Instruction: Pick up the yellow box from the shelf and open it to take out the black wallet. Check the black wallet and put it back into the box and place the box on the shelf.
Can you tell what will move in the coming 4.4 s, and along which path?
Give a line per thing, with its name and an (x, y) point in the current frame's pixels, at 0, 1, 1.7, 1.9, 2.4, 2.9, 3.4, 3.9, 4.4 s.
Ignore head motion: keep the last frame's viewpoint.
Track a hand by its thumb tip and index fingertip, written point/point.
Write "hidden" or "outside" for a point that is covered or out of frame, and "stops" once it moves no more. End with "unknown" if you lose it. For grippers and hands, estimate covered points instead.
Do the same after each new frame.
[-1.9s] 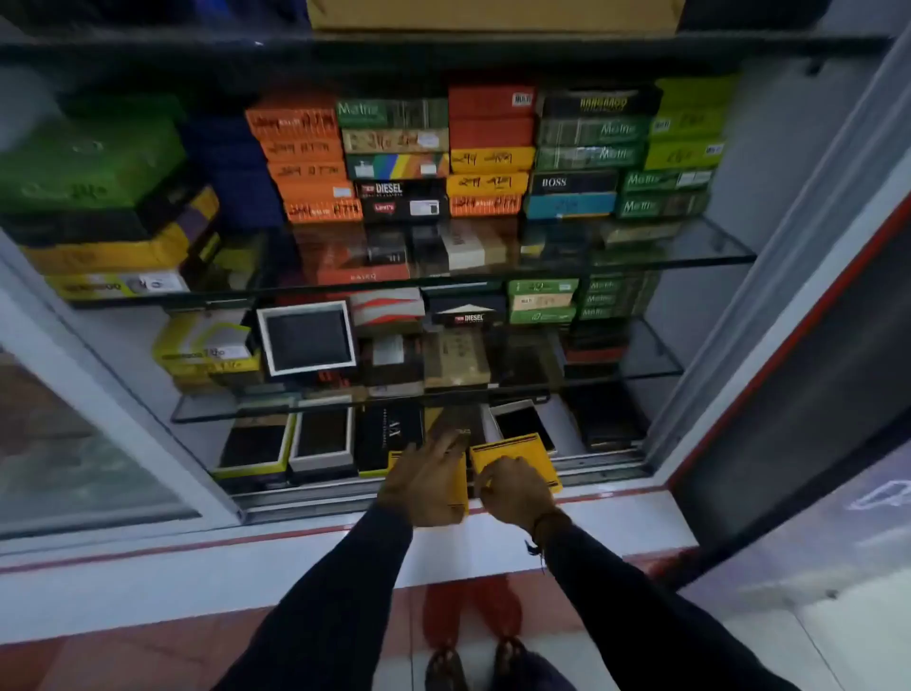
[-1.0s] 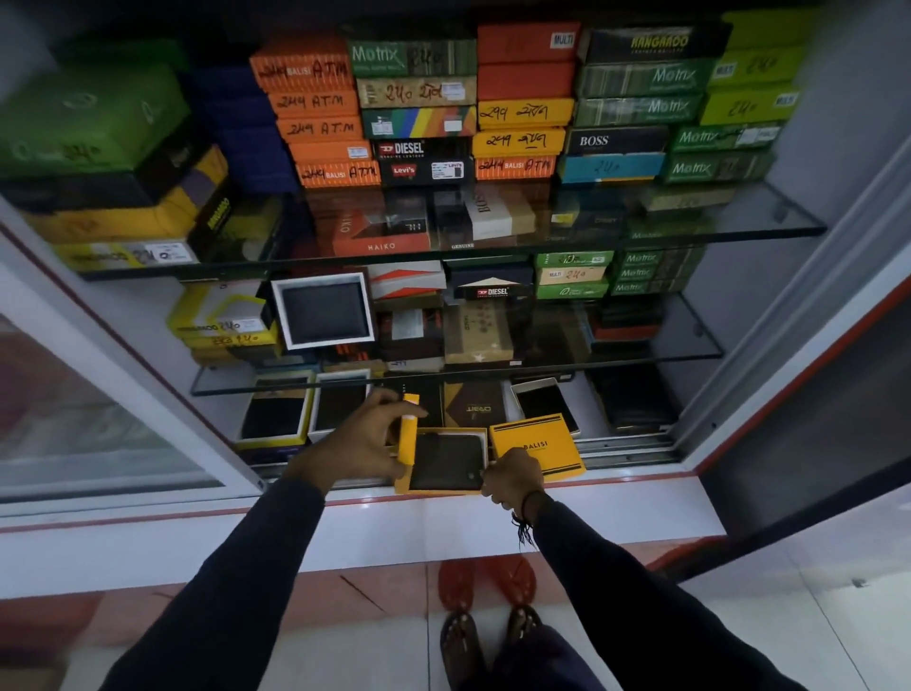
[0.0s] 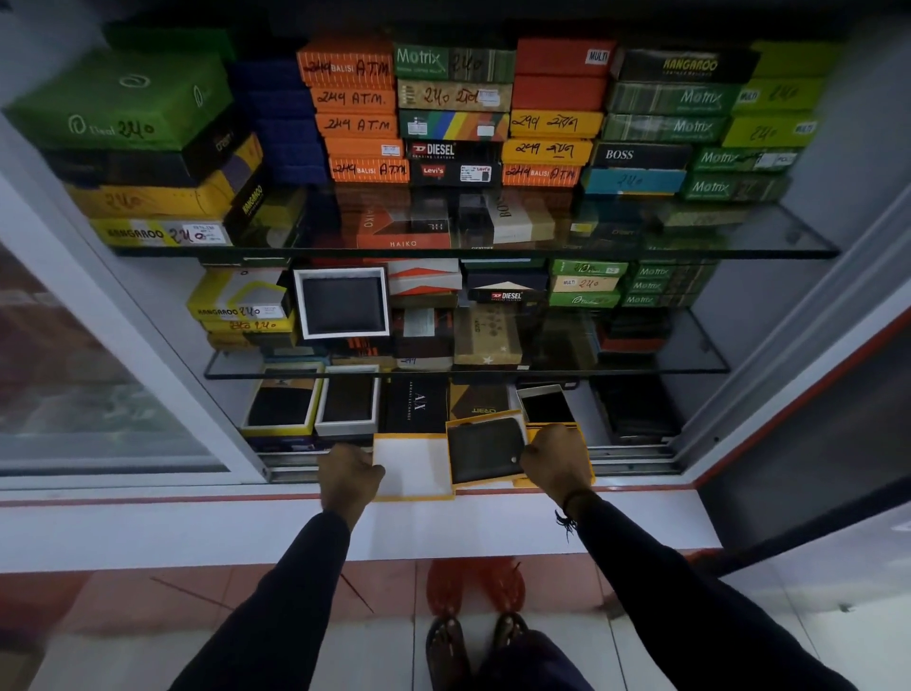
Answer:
yellow box tray: (487, 452) (447, 463) (449, 472) (452, 477) stops
yellow box lid: (413, 467) (448, 495) hidden hidden hidden hidden hidden hidden hidden
black wallet: (485, 450) (447, 464) (450, 469) (454, 451) (466, 435) (466, 441) (444, 420) (445, 426) (487, 454)
left hand: (381, 476)/(379, 482) (422, 473)/(413, 458) (428, 509)/(427, 442) (420, 493)/(422, 431) (433, 455)/(437, 408) (424, 444)/(444, 433) (431, 447)/(426, 425) (406, 443)/(413, 429) (446, 469)/(461, 436)
right hand: (526, 451)/(534, 458) (478, 458)/(486, 450) (455, 475)/(473, 446) (470, 439)/(482, 429) (488, 417)/(483, 422) (480, 435)/(466, 437) (464, 450)/(461, 444) (506, 429)/(500, 424) (495, 436)/(488, 444)

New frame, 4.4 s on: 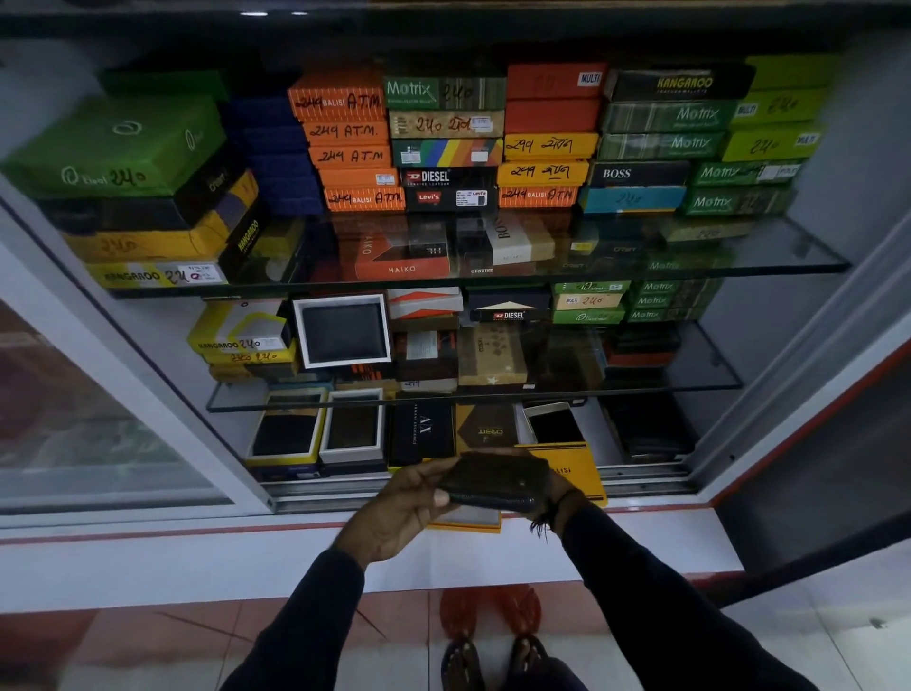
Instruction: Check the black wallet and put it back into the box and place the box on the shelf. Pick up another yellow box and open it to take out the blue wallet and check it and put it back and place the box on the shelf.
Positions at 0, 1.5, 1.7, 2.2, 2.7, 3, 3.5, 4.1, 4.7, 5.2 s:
yellow box tray: (467, 517) (467, 517) (456, 498) (466, 454) (478, 329) (473, 322) stops
black wallet: (494, 482) (458, 488) (459, 495) (467, 446) (478, 330) (472, 323) stops
yellow box tray: (578, 503) hidden hidden hidden hidden hidden hidden hidden (568, 476) (571, 474)
yellow box lid: (569, 473) (569, 473) (569, 473) (569, 473) (569, 473) (569, 473) (569, 473) (571, 460) (564, 440) (551, 457)
blue wallet: hidden hidden hidden hidden hidden hidden hidden hidden (565, 473) (562, 454)
left hand: (451, 499)/(467, 463) (434, 482)/(430, 482) (434, 491)/(426, 486) (438, 451)/(433, 439) (447, 333)/(438, 322) (443, 330)/(430, 322) (524, 478)/(526, 464) (599, 516)/(596, 436) (554, 482)/(535, 433) (567, 496)/(561, 462)
right hand: (501, 462)/(494, 471) (483, 483)/(491, 488) (483, 497)/(491, 488) (490, 443)/(511, 432) (501, 332)/(521, 313) (498, 325)/(514, 308) (593, 439)/(593, 444) (618, 504)/(603, 509) (585, 501)/(599, 502) (573, 480)/(576, 484)

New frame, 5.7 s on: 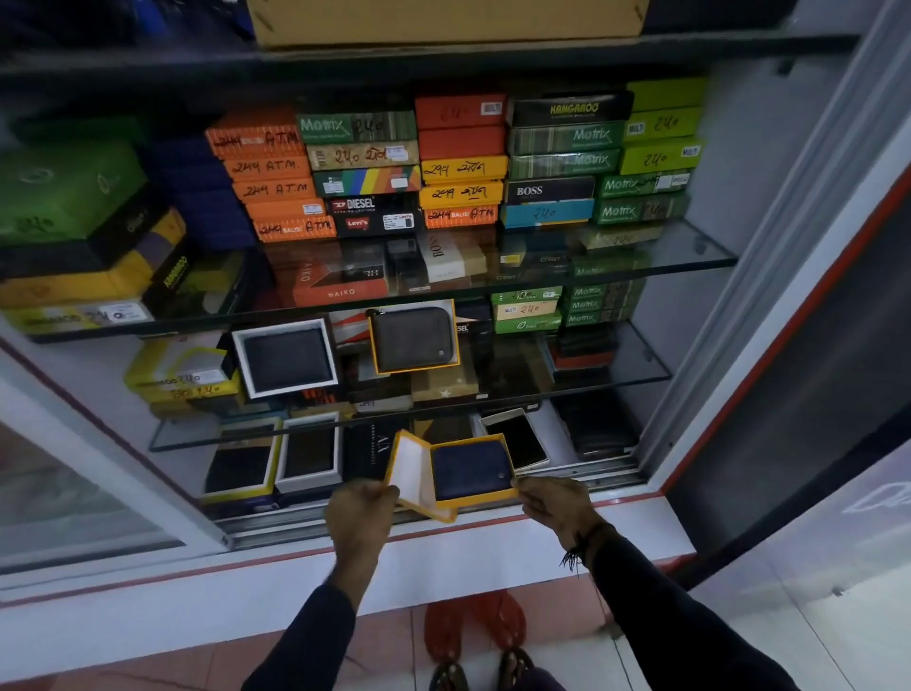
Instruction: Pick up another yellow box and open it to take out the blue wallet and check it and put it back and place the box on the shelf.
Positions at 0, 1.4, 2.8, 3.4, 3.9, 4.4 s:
yellow box tray: (473, 472) (428, 492) (419, 490) stops
blue wallet: (471, 469) (436, 486) (409, 485) (414, 480) (446, 483) (437, 483)
left hand: (399, 490)/(393, 491) (427, 534)/(417, 484) (371, 503)/(374, 485) (383, 509)/(394, 495) (408, 503)/(431, 475) (411, 528)/(402, 456)
right hand: (514, 481)/(515, 486) (439, 474)/(457, 476) (466, 472)/(491, 452) (430, 491)/(454, 468) (474, 464)/(463, 466) (455, 492)/(453, 473)

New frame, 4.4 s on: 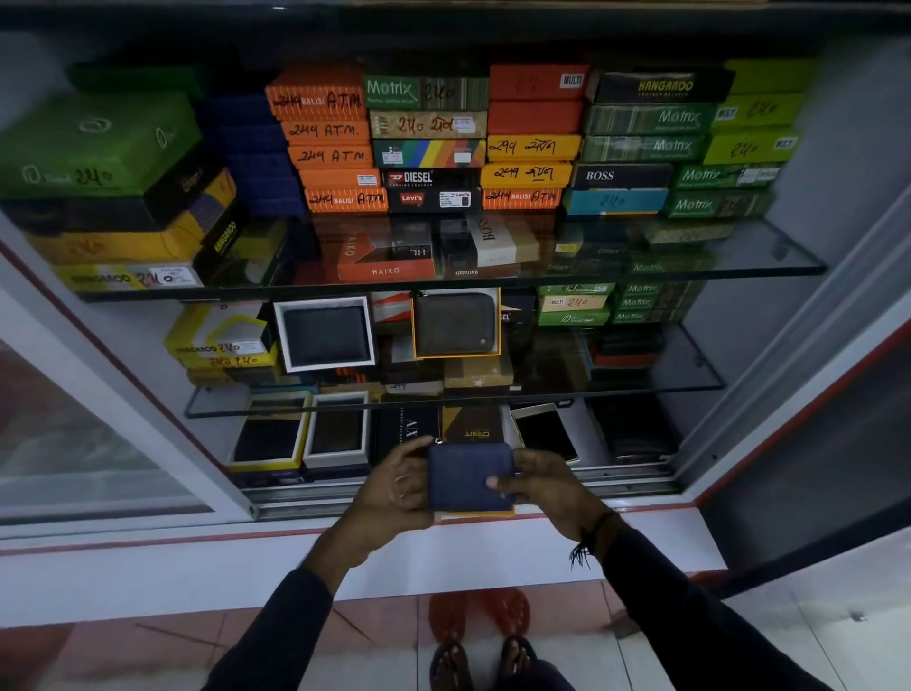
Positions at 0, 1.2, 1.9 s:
yellow box tray: (474, 514) (474, 478) (618, 362)
blue wallet: (471, 476) (474, 483) (588, 353)
left hand: (442, 520)/(436, 445) (452, 479)/(444, 485) (556, 349)/(538, 338)
right hand: (489, 488)/(486, 467) (493, 483)/(507, 489) (619, 361)/(631, 350)

